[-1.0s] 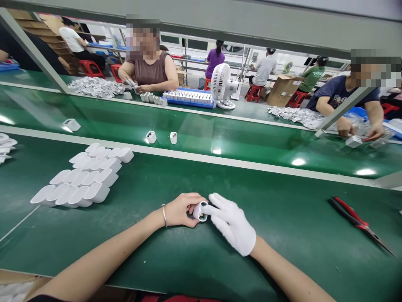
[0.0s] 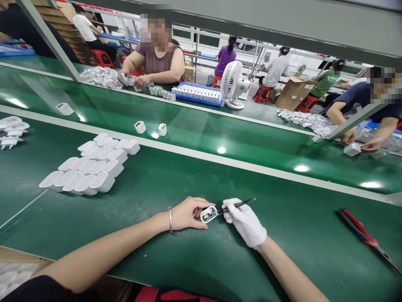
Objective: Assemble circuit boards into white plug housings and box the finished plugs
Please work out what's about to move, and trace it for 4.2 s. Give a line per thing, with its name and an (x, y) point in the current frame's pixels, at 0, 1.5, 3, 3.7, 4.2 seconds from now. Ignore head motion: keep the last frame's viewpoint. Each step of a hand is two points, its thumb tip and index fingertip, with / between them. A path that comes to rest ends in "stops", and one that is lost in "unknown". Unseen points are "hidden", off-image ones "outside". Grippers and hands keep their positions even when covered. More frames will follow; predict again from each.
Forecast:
white plug housing: (209, 214) (217, 213) (223, 215) stops
right hand: (229, 204)/(225, 202) (220, 205)/(220, 209) stops

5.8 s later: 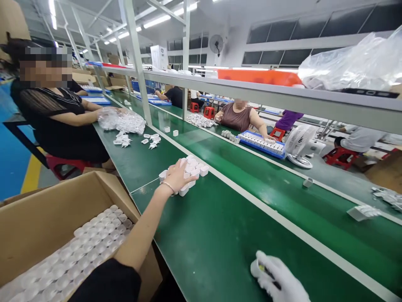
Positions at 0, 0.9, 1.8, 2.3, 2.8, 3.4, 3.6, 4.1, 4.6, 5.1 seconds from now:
white plug housing: hidden (254, 239) (264, 251) (268, 256) (271, 261) (271, 263) (271, 260) (278, 265) (277, 264) (282, 284)
small circuit board with white pad: hidden hidden (324, 264) (320, 270) (285, 272) (283, 272) stops
left hand: (195, 176)/(188, 163) (250, 241)/(245, 242) (261, 262)/(279, 239) (265, 270)/(277, 250) (271, 269)/(287, 256) (270, 271)/(285, 259) (273, 273)/(286, 253) (272, 270)/(286, 254) (277, 275)/(283, 253) outside/(291, 261)

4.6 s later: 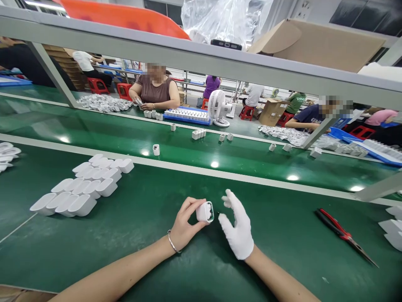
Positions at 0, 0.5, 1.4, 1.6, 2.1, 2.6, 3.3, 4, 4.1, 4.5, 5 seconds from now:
white plug housing: (205, 212) (208, 225) (207, 210) (209, 208) (204, 210) (201, 204) (204, 210) (210, 219) (210, 222) (209, 216) (208, 220)
small circuit board with white pad: (209, 211) (209, 213) (209, 216) (210, 214) (212, 214) (216, 211) (211, 216) hidden hidden hidden (209, 220)
left hand: (207, 219)/(207, 202) (215, 234)/(208, 206) (205, 210)/(210, 202) (207, 212)/(210, 201) (207, 217)/(208, 199) (202, 208)/(201, 192) (206, 216)/(205, 196) (209, 225)/(209, 202) (207, 226)/(211, 207) (208, 225)/(211, 204) (209, 233)/(212, 206)
right hand: (221, 216)/(228, 194) (214, 215)/(196, 221) (214, 214)/(213, 205) (214, 212)/(215, 203) (212, 221)/(212, 213) (225, 218)/(224, 212) (216, 220)/(212, 213) (214, 213)/(200, 212) (213, 213)/(198, 214) (215, 213)/(207, 207) (224, 227)/(223, 216)

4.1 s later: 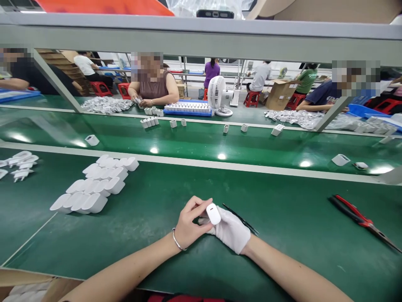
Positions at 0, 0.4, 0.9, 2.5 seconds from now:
black tweezers: (241, 220) (241, 220) (241, 220) (231, 204)
left hand: (211, 218)/(213, 199) (211, 217)/(213, 196) (214, 224)/(216, 198) (216, 226)/(217, 204)
right hand: (215, 206)/(201, 206) (218, 205)/(210, 199) (229, 218)/(228, 207) (226, 200)/(229, 200)

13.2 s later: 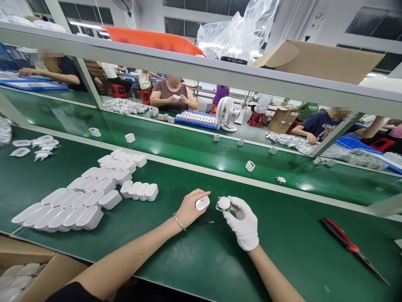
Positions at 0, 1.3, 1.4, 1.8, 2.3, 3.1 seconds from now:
white plug housing: (202, 203) (202, 212) (202, 213) (201, 211) (201, 213) (213, 206)
small circuit board with white pad: (223, 204) (206, 214) (205, 214) (205, 213) (204, 215) (214, 210)
left hand: (205, 205)/(212, 193) (203, 208)/(210, 205) (202, 208)/(210, 204) (202, 207)/(210, 203) (204, 209)/(211, 205) (214, 216)/(216, 199)
right hand: (225, 213)/(230, 202) (210, 221)/(210, 211) (208, 223)/(210, 212) (207, 223)/(207, 209) (204, 225)/(205, 212) (215, 208)/(217, 198)

